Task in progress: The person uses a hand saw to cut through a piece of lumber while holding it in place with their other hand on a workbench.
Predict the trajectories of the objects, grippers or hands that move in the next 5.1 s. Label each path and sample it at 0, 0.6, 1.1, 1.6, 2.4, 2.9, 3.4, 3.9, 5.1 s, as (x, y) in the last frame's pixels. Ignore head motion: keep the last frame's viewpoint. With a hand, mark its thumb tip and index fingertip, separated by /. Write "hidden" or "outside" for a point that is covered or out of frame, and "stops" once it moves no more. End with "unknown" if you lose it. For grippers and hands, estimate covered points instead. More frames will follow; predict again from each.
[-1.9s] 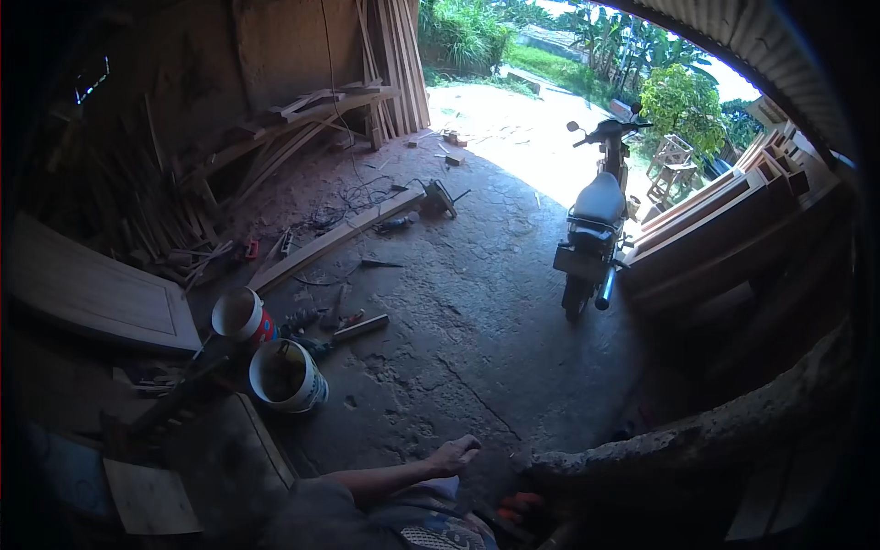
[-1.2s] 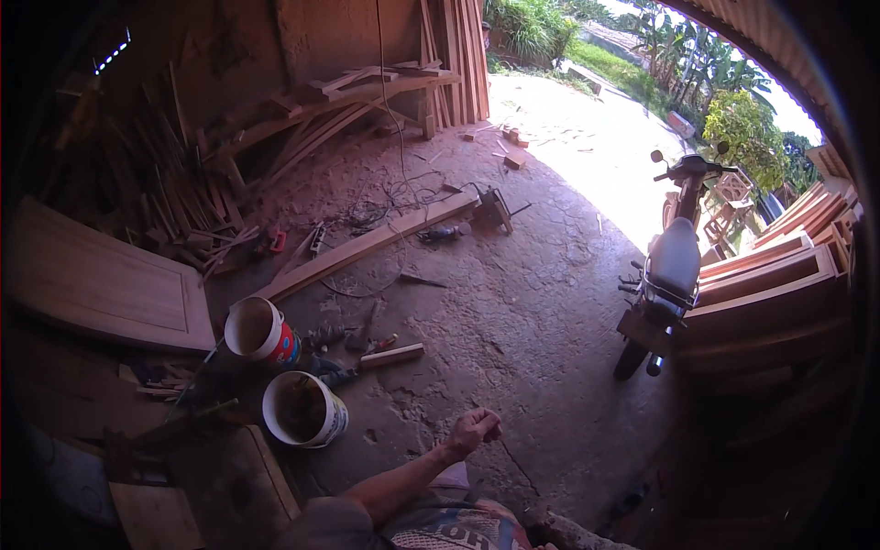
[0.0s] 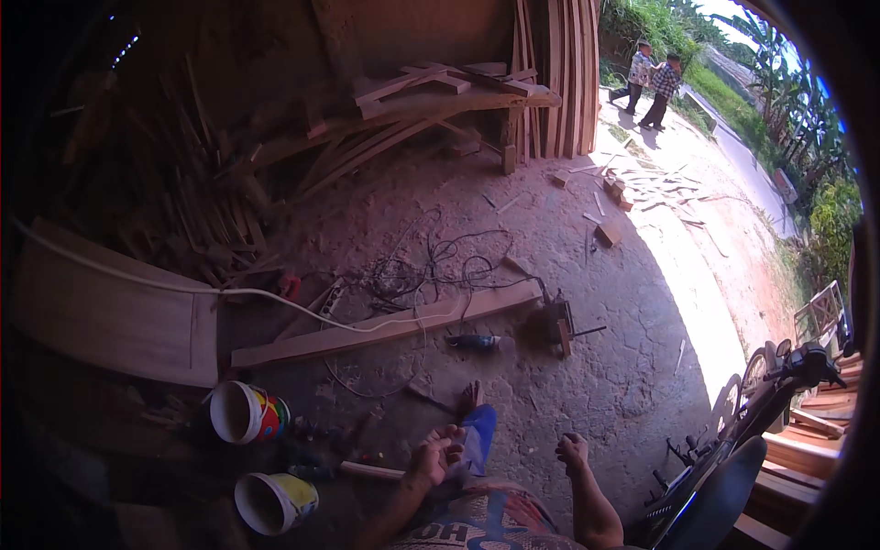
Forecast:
hand saw: hidden (488, 82) (488, 82) (488, 82) (480, 84) (472, 64) (472, 78) (468, 88) (470, 89)
left hand: (446, 433)/(451, 429) (434, 245)/(439, 240) (443, 210)/(447, 209) (421, 121)/(424, 123) (427, 94)/(417, 80) (436, 90)/(424, 82) (428, 83)/(423, 84) stops
right hand: (562, 439)/(562, 436) (567, 358)/(567, 362) (562, 225)/(561, 230) (514, 119)/(513, 119) (499, 95)/(497, 85) (483, 68)/(490, 69) (481, 90)/(484, 83) (478, 100)/(481, 92) (483, 99)/(488, 95)

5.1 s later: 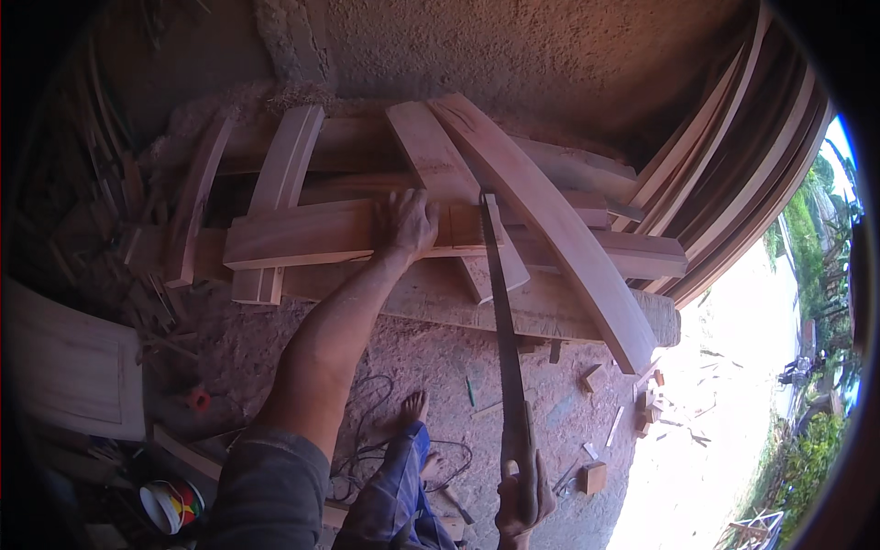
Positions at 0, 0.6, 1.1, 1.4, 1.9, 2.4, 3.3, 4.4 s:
hand saw: (510, 368) (512, 369) (512, 369) (508, 323) (503, 325) (514, 291) (470, 363) (481, 287)
right hand: (503, 470)/(527, 447) (507, 469)/(525, 445) (502, 462)/(518, 437) (498, 403)/(515, 376) (496, 412)/(513, 384) (503, 387)/(524, 362) (471, 460)/(490, 437) (456, 430)/(489, 405)

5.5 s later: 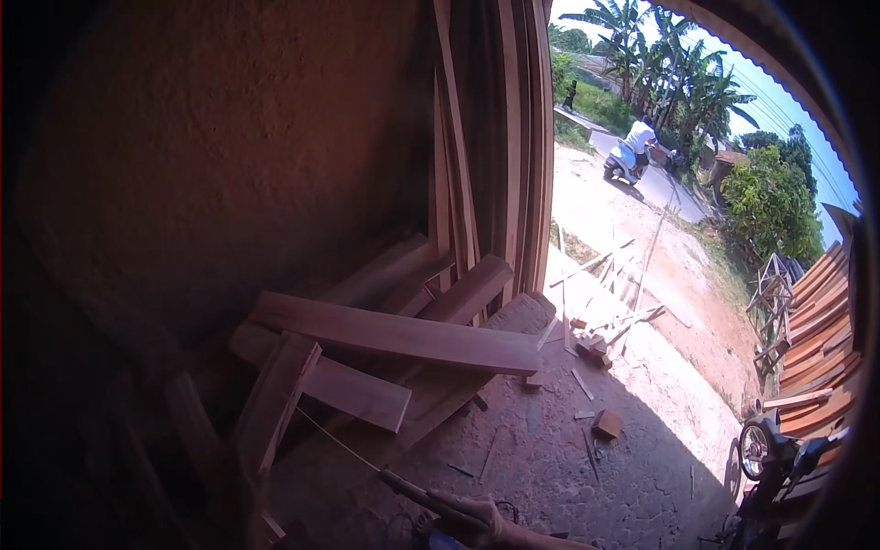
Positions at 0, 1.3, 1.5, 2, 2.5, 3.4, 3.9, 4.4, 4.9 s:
hand saw: (369, 465) (316, 541) (318, 549) outside outside outside outside outside outside
short lumber board with a tenon and pencil marks: (271, 408) (260, 441) (261, 437) (259, 436) (257, 443) (258, 446) (255, 434) (256, 427) (258, 435)
left hand: (263, 473)/(235, 449) (227, 502)/(218, 496) (227, 495)/(222, 496) (217, 491)/(220, 491) (215, 494)/(214, 490) (224, 488)/(221, 491) (210, 485)/(211, 479) stops
right hand: (434, 525)/(430, 493) outside outside outside outside outside outside outside outside

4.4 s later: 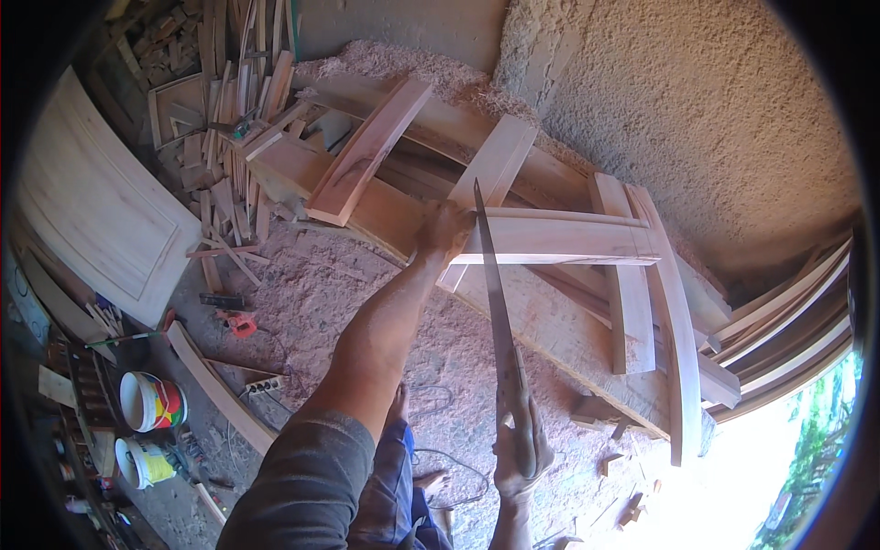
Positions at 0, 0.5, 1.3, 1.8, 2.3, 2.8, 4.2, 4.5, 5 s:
hand saw: (502, 333) (512, 358) (515, 309) (501, 304) stops
short lumber board with a tenon and pencil marks: (549, 236) (559, 244) (565, 246) (552, 240) stops
left hand: (458, 211)/(454, 206) (470, 209)/(467, 208) (465, 223)/(465, 219) stops
right hand: (504, 426)/(525, 399) (505, 452)/(527, 427) (506, 388)/(529, 357) (501, 389)/(523, 357) stops

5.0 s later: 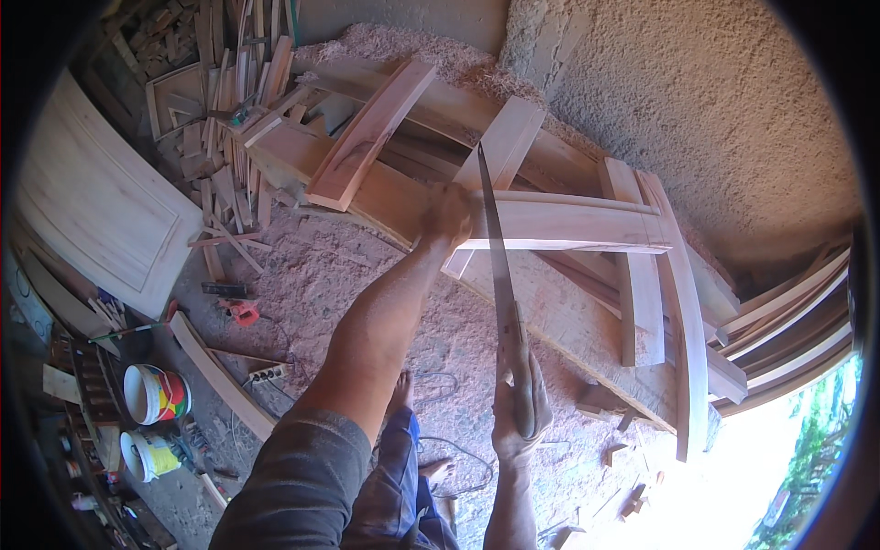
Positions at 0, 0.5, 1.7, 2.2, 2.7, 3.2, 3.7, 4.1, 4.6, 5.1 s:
hand saw: (503, 294) (503, 295) (480, 289) (505, 301) (495, 312) (496, 323) (497, 334) (500, 280) (487, 281) (496, 286)
short lumber board with a tenon and pencil marks: (555, 223) (555, 223) (530, 209) (558, 224) (547, 221) (551, 221) (552, 223) (558, 223) (542, 215) (553, 219)
right hand: (505, 385)/(524, 351) (504, 385)/(523, 352) (497, 393)/(518, 363) (512, 400)/(522, 372) (505, 411)/(522, 383) (500, 419)/(513, 388) (504, 426)/(507, 397) (501, 378)/(517, 351) (494, 378)/(507, 346) (497, 383)/(512, 354)

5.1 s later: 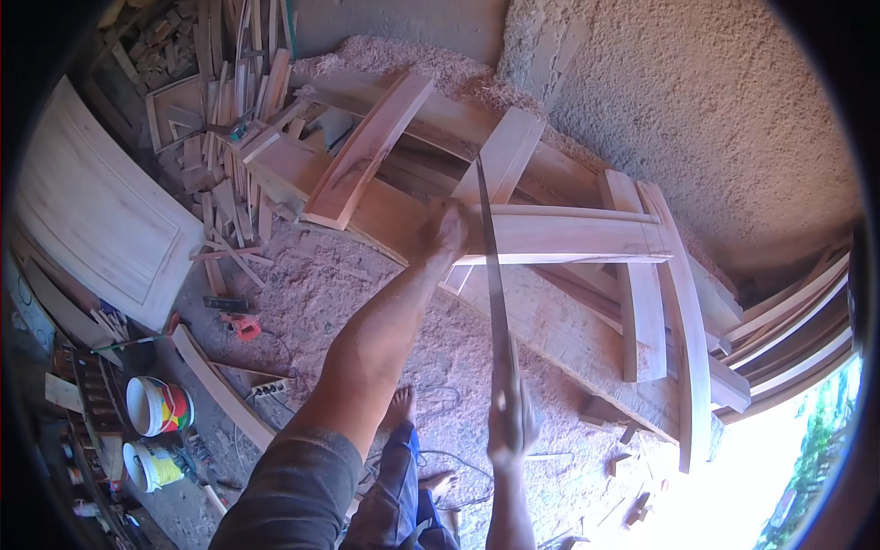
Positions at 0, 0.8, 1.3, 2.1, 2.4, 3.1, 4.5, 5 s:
hand saw: (498, 308) (501, 275) (509, 268) (501, 344) (501, 317) (499, 307) (488, 320) (470, 324)
left hand: (458, 228)/(456, 221) (470, 221)/(463, 216) (469, 220)/(464, 216) (465, 213)/(462, 211) (463, 224)/(458, 219) (461, 220)/(461, 209) (439, 211)/(438, 206) (419, 213)/(419, 213)
right hand: (498, 404)/(513, 376) (503, 374)/(514, 344) (508, 365)/(525, 334) (504, 430)/(518, 396) (508, 405)/(521, 372) (504, 402)/(517, 366) (490, 432)/(509, 402) (468, 423)/(489, 395)

